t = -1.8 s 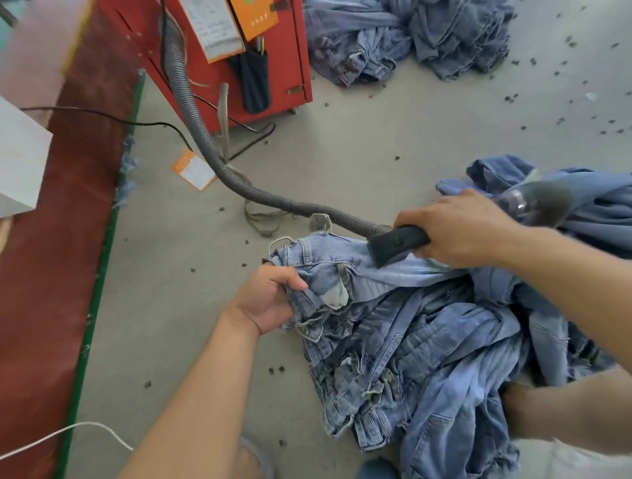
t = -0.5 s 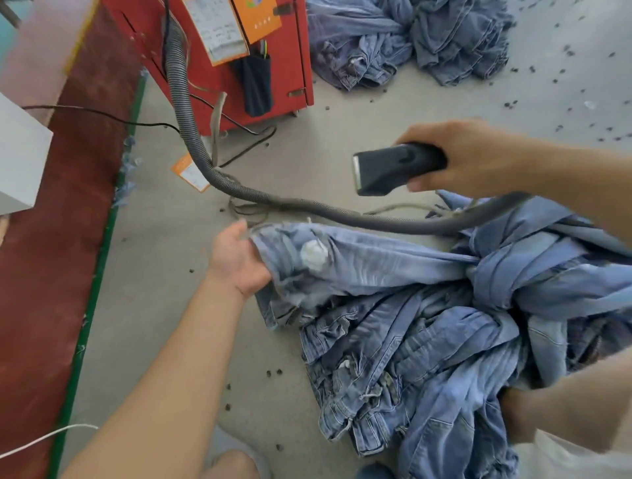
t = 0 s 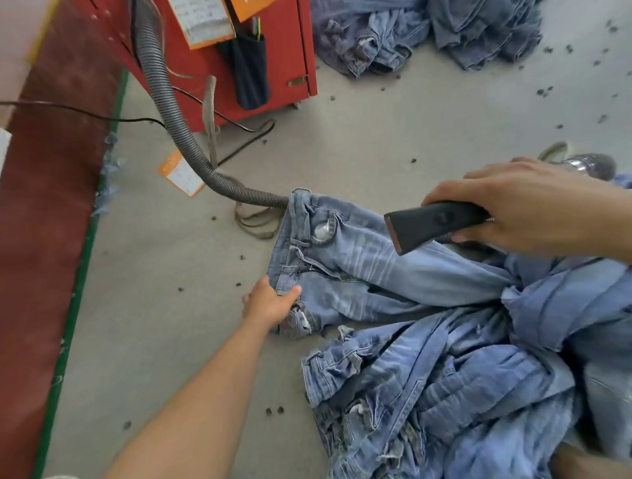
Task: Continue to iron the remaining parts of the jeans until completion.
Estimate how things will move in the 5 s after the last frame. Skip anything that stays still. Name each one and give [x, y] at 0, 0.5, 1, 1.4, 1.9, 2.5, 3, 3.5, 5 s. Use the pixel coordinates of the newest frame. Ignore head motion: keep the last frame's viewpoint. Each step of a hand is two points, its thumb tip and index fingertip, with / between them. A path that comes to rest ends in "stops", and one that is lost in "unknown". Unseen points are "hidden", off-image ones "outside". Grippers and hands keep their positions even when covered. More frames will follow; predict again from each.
black handheld nozzle tool with grey hose: [444, 221] [434, 248] [427, 302] [383, 286] [401, 265] [400, 267] [398, 282] [427, 247] [430, 233]
light blue jeans: [355, 265] [341, 267] [340, 306] [327, 309] [336, 313] [338, 328] [353, 334] [365, 325] [364, 329]
left hand: [300, 286]/[270, 282] [296, 289]/[303, 280] [322, 303]/[333, 305] [320, 294]/[341, 295] [326, 304]/[342, 294] [311, 358]/[317, 285] [281, 298]/[335, 271] [348, 286]/[369, 284] [364, 283]/[347, 285]
right hand: [450, 235]/[424, 211] [439, 253]/[415, 233] [430, 306]/[411, 284] [386, 295]/[368, 269] [405, 280]/[385, 254] [399, 295]/[384, 258] [398, 311]/[389, 279] [421, 274]/[429, 254] [422, 259]/[444, 240]

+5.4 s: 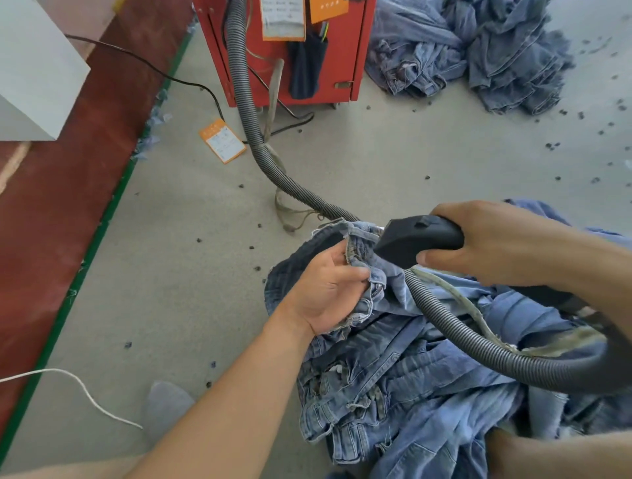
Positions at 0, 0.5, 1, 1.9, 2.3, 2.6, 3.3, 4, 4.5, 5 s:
black handheld nozzle tool with grey hose: [427, 237] [401, 254] [392, 234] [436, 211] [433, 216] [431, 197] [446, 215] [394, 266] [384, 275] [398, 269]
light blue jeans: [375, 281] [379, 299] [389, 293] [372, 280] [372, 274] [379, 276] [331, 272] [336, 283] [336, 285] [340, 290]
left hand: [368, 275]/[380, 242] [368, 278]/[390, 240] [339, 224]/[397, 241] [387, 244]/[383, 242] [394, 268]/[387, 254] [397, 283]/[394, 264] [333, 286]/[331, 301] [318, 258]/[351, 271] [322, 257]/[359, 263] [309, 246]/[356, 261]
right hand: [419, 253]/[433, 245] [399, 271]/[403, 251] [388, 252]/[397, 234] [425, 233]/[430, 214] [418, 233]/[430, 225] [416, 213]/[429, 207] [439, 237]/[444, 220] [388, 282]/[397, 271] [382, 290]/[391, 277] [396, 284]/[405, 274]

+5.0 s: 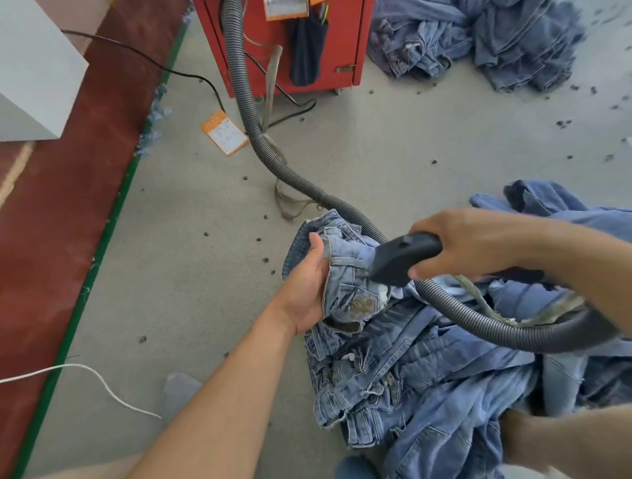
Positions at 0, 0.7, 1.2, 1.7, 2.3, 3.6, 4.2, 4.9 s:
black handheld nozzle tool with grey hose: [410, 255] [413, 195] [445, 199] [484, 240] [502, 261] [510, 236] [374, 225] [404, 197]
light blue jeans: [351, 278] [357, 261] [352, 256] [379, 269] [390, 278] [375, 275] [370, 295] [357, 285]
left hand: [318, 235]/[366, 249] [375, 294]/[388, 285] [401, 291]/[391, 268] [378, 281]/[372, 313] [407, 308]/[407, 279] [412, 295]/[420, 279] [409, 340]/[413, 350] [319, 326]/[287, 302]
right hand: [408, 270]/[417, 259] [398, 210]/[409, 203] [403, 221]/[440, 199] [452, 256]/[480, 241] [471, 271]/[493, 260] [488, 239]/[496, 242] [370, 259]/[380, 220] [418, 223]/[415, 202]

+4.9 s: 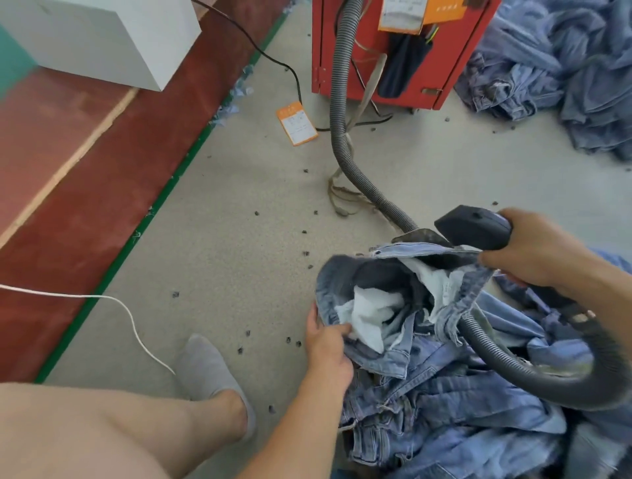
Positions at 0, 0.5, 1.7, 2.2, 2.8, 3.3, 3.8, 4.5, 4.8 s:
black handheld nozzle tool with grey hose: [479, 229] [537, 256] [494, 246] [521, 244] [532, 220] [494, 262] [463, 302] [515, 249] [507, 256]
light blue jeans: [405, 301] [448, 315] [447, 329] [411, 327] [438, 341] [431, 348] [424, 356] [388, 334] [382, 338]
left hand: [355, 331]/[326, 298] [408, 326]/[404, 272] [414, 307]/[419, 310] [381, 299]/[399, 302] [408, 331]/[413, 301] [383, 307]/[411, 279] [380, 301]/[380, 280] [350, 287]/[360, 297] [339, 312]/[311, 305]
right hand: [487, 258]/[489, 237] [519, 276]/[541, 265] [486, 259]/[497, 261] [505, 262]/[516, 257] [514, 231]/[525, 234] [484, 277]/[492, 265] [462, 321]/[463, 307] [504, 271]/[516, 245] [503, 278]/[511, 258]

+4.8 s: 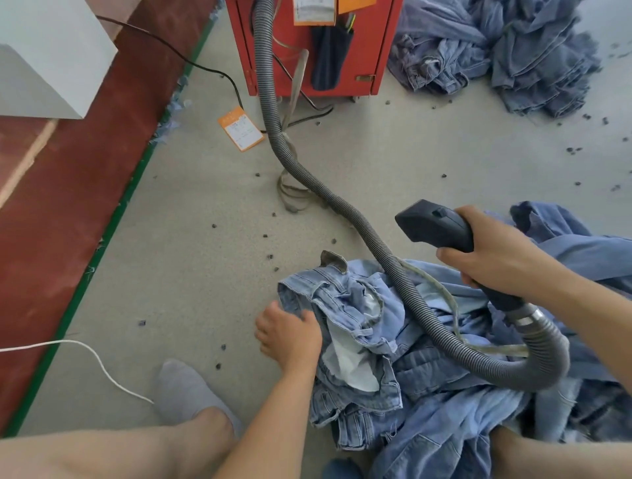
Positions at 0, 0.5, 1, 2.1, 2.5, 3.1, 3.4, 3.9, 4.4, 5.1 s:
black handheld nozzle tool with grey hose: [441, 227] [415, 257] [412, 243] [434, 233] [415, 256] [433, 248] [407, 251] [400, 236] [408, 231] [437, 241]
light blue jeans: [351, 326] [354, 318] [353, 312] [356, 311] [359, 312] [362, 311] [363, 313] [354, 302] [355, 306] [387, 332]
left hand: [304, 310]/[277, 308] [332, 280]/[333, 280] [346, 277]/[363, 271] [354, 291]/[371, 285] [355, 293]/[373, 288] [367, 321]/[371, 289] [367, 334]/[371, 303] [379, 342]/[369, 338] [371, 341]/[373, 326] [359, 300]/[431, 331]
right hand: [441, 249]/[446, 229] [416, 276]/[413, 254] [406, 254]/[410, 253] [426, 249]/[432, 249] [412, 270]/[418, 264] [425, 260]/[430, 261] [403, 263]/[409, 265] [401, 250]/[406, 247] [408, 243]/[416, 239] [438, 254]/[448, 253]

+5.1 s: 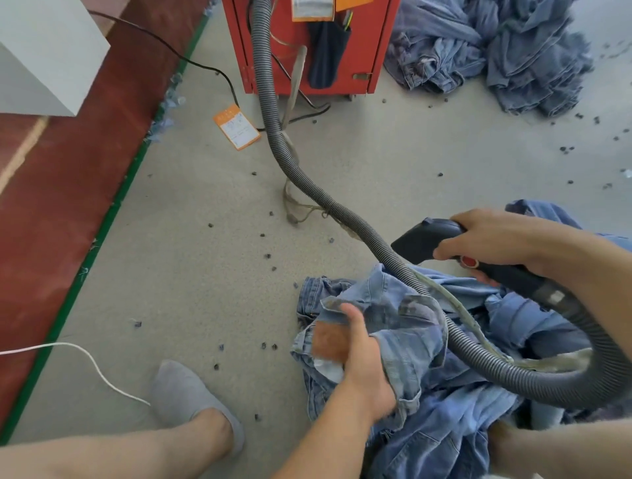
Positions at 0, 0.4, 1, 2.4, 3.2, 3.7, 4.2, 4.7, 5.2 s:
black handheld nozzle tool with grey hose: [436, 240] [432, 261] [390, 271] [374, 240] [398, 236] [437, 263] [446, 252] [460, 222] [533, 168]
light blue jeans: [387, 331] [373, 337] [369, 336] [373, 340] [378, 332] [342, 299] [338, 270] [360, 256] [355, 279]
left hand: [359, 299]/[431, 329] [351, 325]/[360, 314] [346, 296]/[370, 292] [343, 314]/[350, 314] [383, 368]/[389, 354] [361, 310]/[351, 314] [295, 327]/[284, 293] [330, 198]/[341, 221] [290, 277]/[282, 277]
right hand: [438, 253]/[448, 252] [435, 276]/[448, 273] [395, 288]/[402, 283] [381, 255]/[377, 243] [394, 248]/[403, 246] [432, 278]/[435, 257] [440, 271]/[445, 243] [458, 251]/[466, 216] [556, 211]/[571, 159]

